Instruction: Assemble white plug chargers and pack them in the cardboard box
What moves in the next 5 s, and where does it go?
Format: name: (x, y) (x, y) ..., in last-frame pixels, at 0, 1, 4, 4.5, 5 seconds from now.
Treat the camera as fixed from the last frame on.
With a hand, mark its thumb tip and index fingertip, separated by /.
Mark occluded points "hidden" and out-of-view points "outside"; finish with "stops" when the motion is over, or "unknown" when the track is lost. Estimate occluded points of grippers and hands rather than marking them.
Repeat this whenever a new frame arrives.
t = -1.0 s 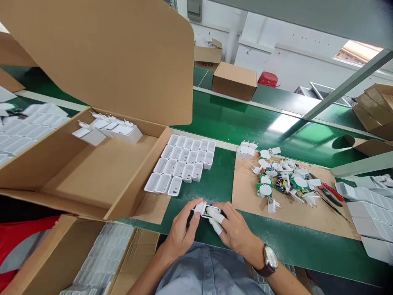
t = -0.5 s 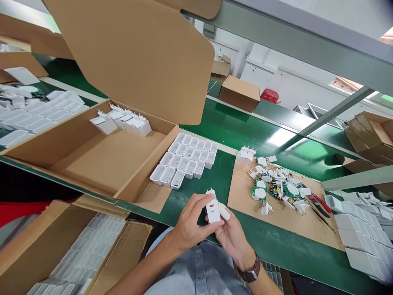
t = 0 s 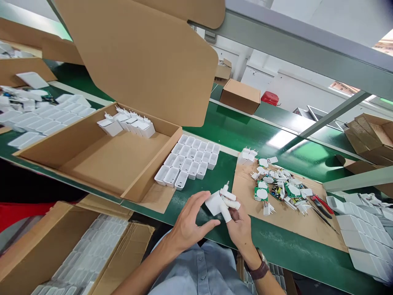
white plug charger: (216, 202) (220, 203) (253, 156) stops
white charger casing: (201, 170) (201, 170) hidden hidden (218, 200)
circuit board with white plug cap: (262, 196) (262, 196) (262, 196) (258, 198) (254, 201)
left hand: (215, 218)/(211, 195) (215, 211)/(217, 204) (208, 179)/(206, 172) (217, 201)/(220, 195) (219, 214)/(221, 205)
right hand: (222, 208)/(220, 202) (222, 220)/(217, 206) (244, 223)/(245, 208) unknown

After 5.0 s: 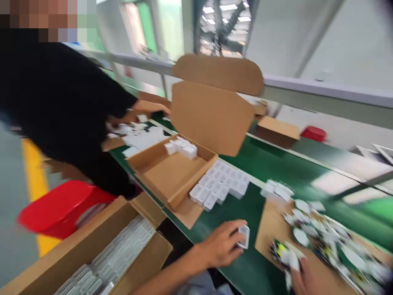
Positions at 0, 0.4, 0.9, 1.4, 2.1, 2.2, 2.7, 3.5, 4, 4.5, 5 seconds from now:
white charger casing: (243, 237) (245, 240) (246, 240) (244, 242) (244, 240) (244, 240) (244, 240) (243, 241) (246, 241) (246, 242) (252, 247)
circuit board with white plug cap: (291, 257) (286, 258) (266, 253) (256, 249) (254, 245) (254, 246) (251, 244) (237, 239) (239, 237) (239, 236) (251, 231)
left hand: (242, 254)/(246, 244) (239, 248)/(248, 226) (242, 250)/(249, 224) (238, 248)/(250, 227) (239, 247)/(248, 225) (239, 247)/(248, 225) (240, 249)/(248, 225) (236, 243)/(240, 225) (236, 242)/(241, 225) (237, 240)/(241, 223) (251, 260)/(249, 229)

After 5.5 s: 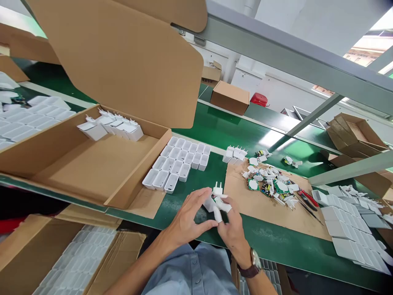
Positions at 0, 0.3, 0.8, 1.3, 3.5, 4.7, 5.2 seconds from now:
white charger casing: (212, 204) (214, 208) (213, 205) (214, 203) (243, 158) stops
circuit board with white plug cap: (217, 193) (212, 199) (211, 198) (213, 197) (244, 153) stops
circuit board with white plug cap: (262, 155) (262, 155) (262, 155) (262, 155) (260, 129) hidden hidden
circuit board with white plug cap: (289, 161) (289, 161) (289, 161) (289, 161) (289, 161) (250, 144) (279, 157)
left hand: (215, 220)/(213, 191) (212, 212)/(219, 203) (212, 212)/(219, 198) (213, 209)/(212, 208) (250, 137)/(245, 132) (243, 148)/(243, 144) (260, 164)/(262, 160)
right hand: (216, 211)/(215, 203) (214, 213)/(217, 201) (215, 214)/(217, 200) (225, 215)/(227, 198) (231, 218)/(228, 213) unknown

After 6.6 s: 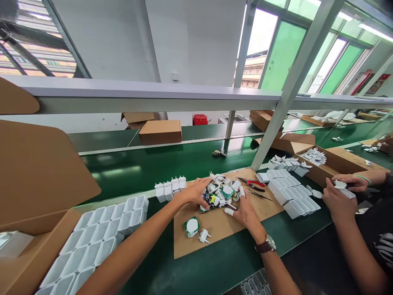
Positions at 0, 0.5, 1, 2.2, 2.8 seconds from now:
white charger casing: (138, 219) (138, 219) (138, 219) (134, 218) (150, 264)
circuit board with white plug cap: (193, 227) (193, 227) (193, 227) (193, 227) (190, 262)
pile of circuit boards with plug caps: (221, 193) (225, 194) (231, 191) (222, 192) (222, 192)
left hand: (209, 212)/(213, 178) (211, 213)/(219, 189) (221, 208)/(224, 186) (133, 228)/(139, 222) (151, 278)/(158, 250)
right hand: (228, 208)/(238, 187) (231, 205)/(239, 187) (236, 204)/(239, 192) (197, 223)/(191, 221) (193, 266)/(182, 242)

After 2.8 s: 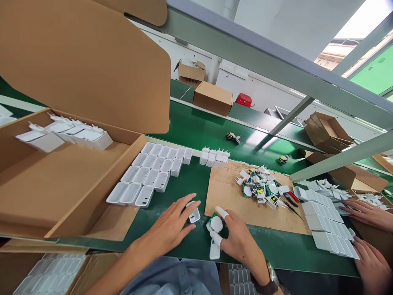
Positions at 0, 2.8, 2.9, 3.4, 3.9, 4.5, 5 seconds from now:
white charger casing: (193, 212) (191, 214) (191, 214) (189, 214) (187, 214) (185, 217) (183, 216)
circuit board with white plug cap: (216, 226) (212, 220) (212, 220) (213, 219) (207, 218) (192, 218) (189, 216)
left hand: (189, 221)/(199, 205) (186, 220)/(194, 201) (186, 220)/(194, 201) (185, 222)/(192, 200) (186, 222)/(190, 197) (182, 222)/(188, 197) (181, 223)/(187, 196)
right hand: (218, 231)/(215, 209) (268, 180)/(259, 174) (273, 189)/(263, 182) (219, 235)/(216, 208) (218, 227)/(214, 211) (206, 227)/(196, 206) (204, 223)/(193, 204)

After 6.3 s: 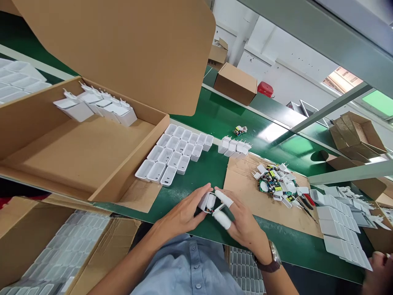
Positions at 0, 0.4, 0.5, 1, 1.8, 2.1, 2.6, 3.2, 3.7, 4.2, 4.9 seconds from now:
white charger casing: (207, 202) (205, 198) (205, 199) (208, 203) (205, 203) (204, 204) (216, 206) (211, 200) (211, 200) (211, 199) (252, 155)
circuit board with white plug cap: (212, 203) (203, 206) (204, 206) (200, 200) (199, 201) (198, 201) (218, 192) (209, 191) (208, 196) (209, 195) (255, 149)
left hand: (202, 210)/(210, 185) (203, 207)/(207, 181) (203, 207)/(205, 181) (199, 200)/(195, 184) (198, 201)/(197, 186) (199, 200)/(196, 184) (218, 214)/(216, 191) (203, 205)/(212, 194) (208, 205)/(216, 201) (205, 208)/(214, 200) (199, 217)/(204, 209)
right hand: (220, 210)/(215, 191) (214, 211)/(207, 201) (213, 211)/(206, 203) (210, 211)/(204, 203) (210, 213)/(203, 200) (209, 215)/(200, 205) (222, 204)/(215, 199) (213, 211)/(207, 201) (212, 210)/(214, 198) (213, 212)/(209, 200) (252, 162)/(252, 161)

